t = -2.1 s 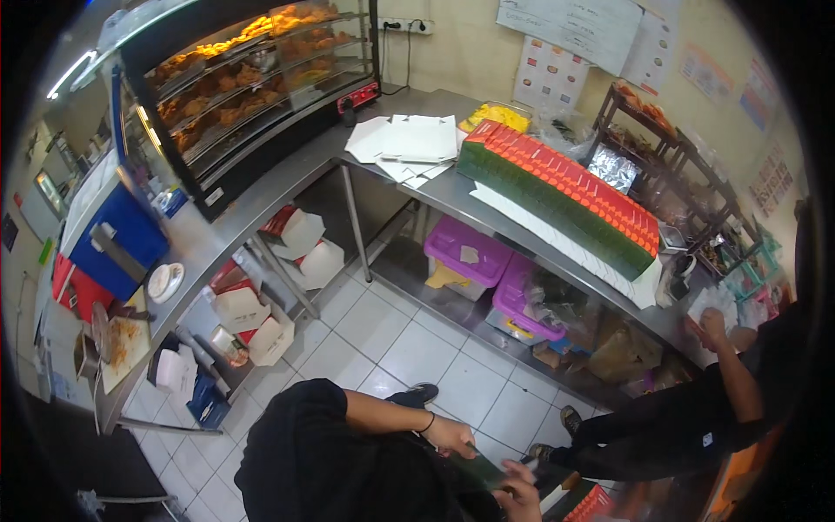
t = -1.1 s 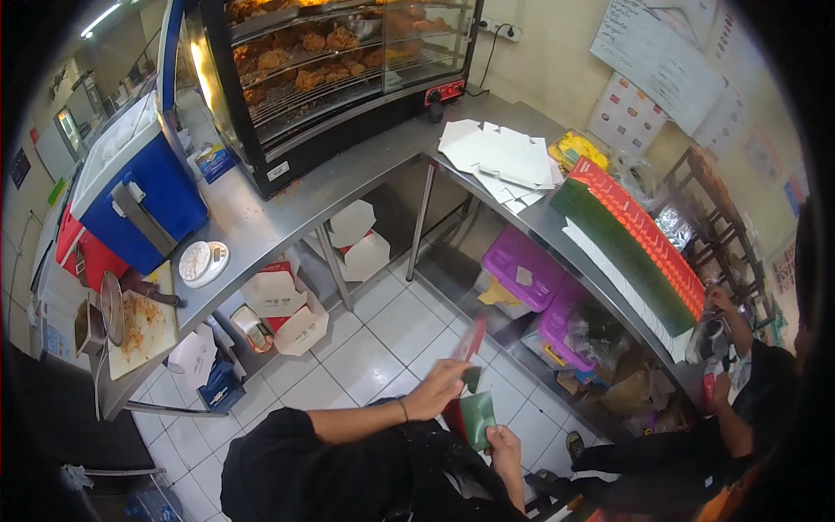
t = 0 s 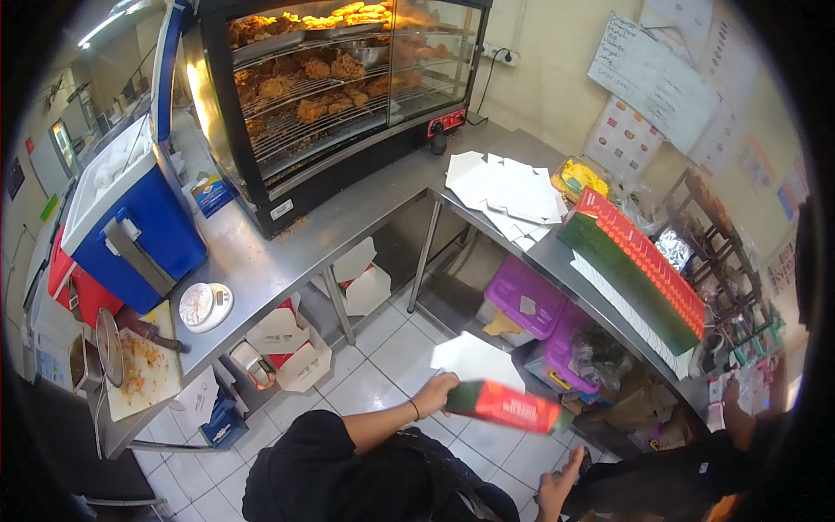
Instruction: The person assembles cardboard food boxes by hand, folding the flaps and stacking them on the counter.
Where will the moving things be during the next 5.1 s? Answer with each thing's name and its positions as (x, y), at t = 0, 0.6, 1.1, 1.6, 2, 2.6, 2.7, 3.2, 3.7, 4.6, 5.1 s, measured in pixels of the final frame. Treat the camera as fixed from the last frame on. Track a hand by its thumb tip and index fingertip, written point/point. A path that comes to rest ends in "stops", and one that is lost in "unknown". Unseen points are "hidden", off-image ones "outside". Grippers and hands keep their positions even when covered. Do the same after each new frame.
red and green cardboard food box: (502, 398) (510, 464) (486, 453) (489, 460) (543, 445) outside outside hidden hidden hidden hidden
left hand: (457, 380)/(462, 386) (464, 415)/(491, 397) (479, 438)/(482, 434) (479, 446)/(471, 443) (474, 434)/(464, 440) (516, 483)/(507, 482) (536, 505)/(534, 500) outside outside outside outside
right hand: (540, 467)/(572, 446) (487, 473)/(484, 462) (489, 458)/(481, 453) (506, 458)/(512, 447) (501, 455)/(498, 449) (512, 492)/(519, 484) (544, 510)/(547, 502) outside outside outside outside

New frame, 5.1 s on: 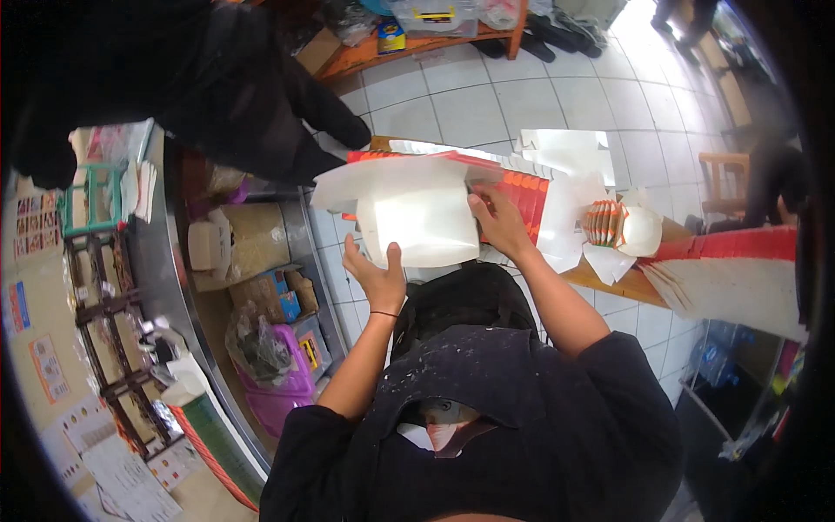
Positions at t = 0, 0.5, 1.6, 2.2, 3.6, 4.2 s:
red and green cardboard food box: hidden hidden (286, 516) outside (386, 453) (387, 449)
left hand: (394, 241)/(362, 231) (403, 223)/(385, 213) (301, 509)/(297, 511) outside (400, 445)/(389, 440) (396, 436)/(393, 432)
right hand: (478, 196)/(481, 188) (496, 189)/(493, 184) (393, 323)/(390, 305) (388, 366)/(379, 355) (413, 418)/(411, 413) (397, 403)/(394, 396)

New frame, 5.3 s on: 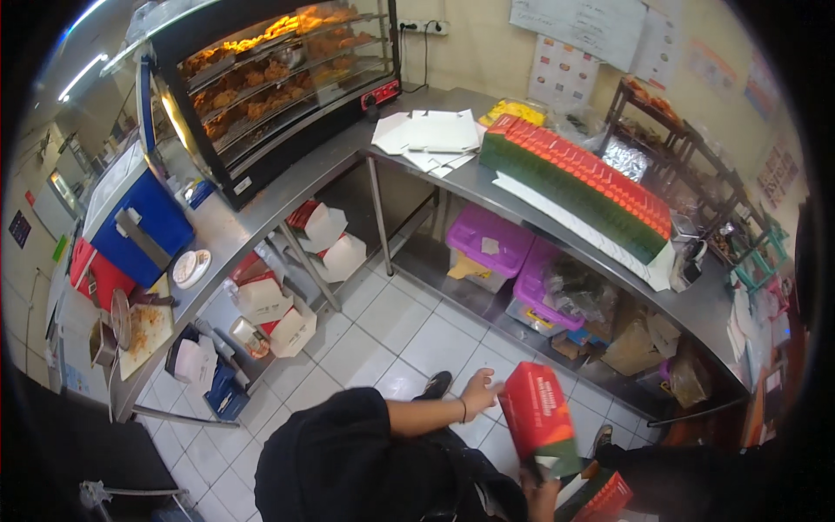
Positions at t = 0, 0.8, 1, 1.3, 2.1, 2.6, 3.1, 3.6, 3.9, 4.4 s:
red and green cardboard food box: (539, 418) (501, 488) (505, 492) (513, 491) (542, 452) outside outside outside outside outside
left hand: (511, 388)/(512, 374) (505, 473)/(517, 467) (503, 480)/(503, 474) (515, 474)/(504, 470) (540, 449)/(544, 448) outside outside outside outside (609, 520)/(628, 505)
right hand: (524, 476)/(527, 470) (501, 486)/(493, 478) (527, 495)/(534, 486) (534, 507)/(542, 500) (539, 464)/(546, 460) outside outside outside outside outside

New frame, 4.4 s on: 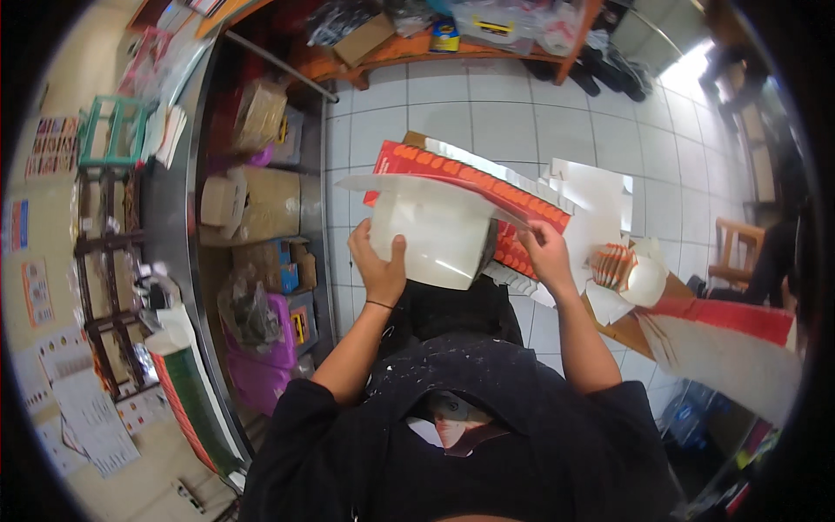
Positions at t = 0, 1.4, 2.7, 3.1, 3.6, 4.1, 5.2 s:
left hand: (402, 236)/(371, 218) (212, 86)/(208, 73) (213, 82)/(210, 78) (215, 200)/(214, 199) (270, 385)/(276, 380) (328, 425)/(333, 415) (337, 450)/(338, 442)
right hand: (519, 228)/(521, 222) (229, 52)/(229, 45) (167, 108)/(164, 99) (169, 233)/(172, 249) (248, 464)/(253, 481) (264, 475)/(262, 474) (262, 480)/(264, 474)

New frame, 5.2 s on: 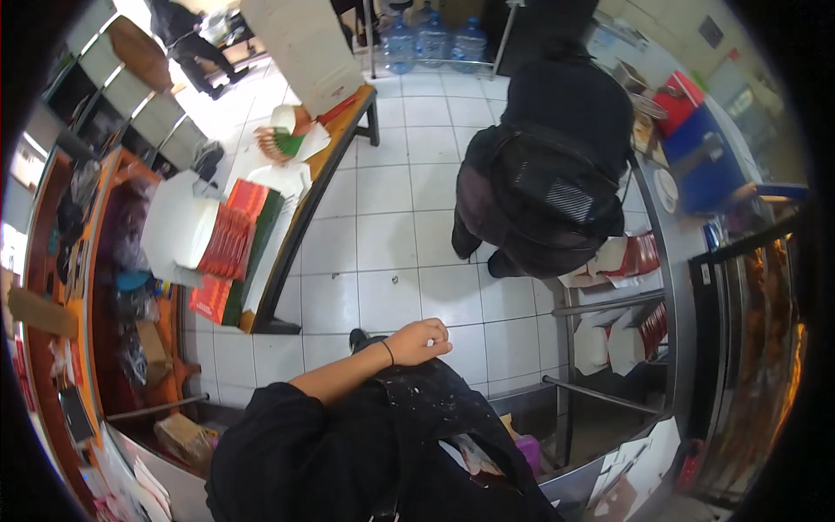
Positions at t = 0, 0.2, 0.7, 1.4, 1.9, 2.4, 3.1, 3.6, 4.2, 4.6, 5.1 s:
red and green cardboard food box: (635, 472) (636, 473) (731, 471) (367, 320) (350, 282) (359, 171) (351, 131) (294, 188) (280, 225) (261, 220) (266, 236)
left hand: (450, 346)/(437, 346) (448, 355)/(439, 353) (428, 361)/(434, 353) (345, 315)/(365, 301) (340, 288)/(345, 281) (341, 198)/(336, 199) (357, 152)/(352, 154) (272, 229)/(259, 209) (288, 237)/(282, 231) (287, 239)/(291, 245) (277, 249)/(283, 259)
right hand: (629, 473)/(621, 473) (633, 479)/(625, 477) (674, 477)/(678, 474) (363, 330)/(357, 320) (348, 304)/(343, 291) (381, 201)/(388, 190) (386, 146)/(379, 130) (357, 213)/(346, 218) (312, 230)/(308, 239) (288, 186)/(280, 175) (285, 211)/(283, 214)

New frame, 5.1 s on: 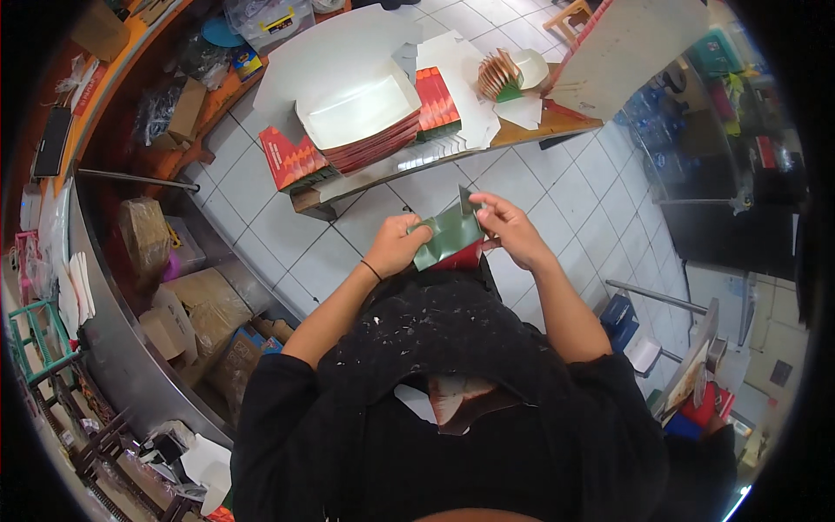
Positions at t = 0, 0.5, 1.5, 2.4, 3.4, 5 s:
red and green cardboard food box: (450, 238) (441, 250) (344, 80) (348, 109) (344, 85) (344, 85)
left hand: (430, 228)/(424, 240) (437, 241)/(427, 248) (350, 135)/(347, 129) (409, 97)/(397, 106) (354, 441)/(355, 443) outside
right hand: (480, 211)/(469, 200) (459, 249)/(456, 216) (395, 93)/(395, 79) (399, 92)/(390, 91) (384, 230)/(379, 228) (289, 359)/(281, 357)

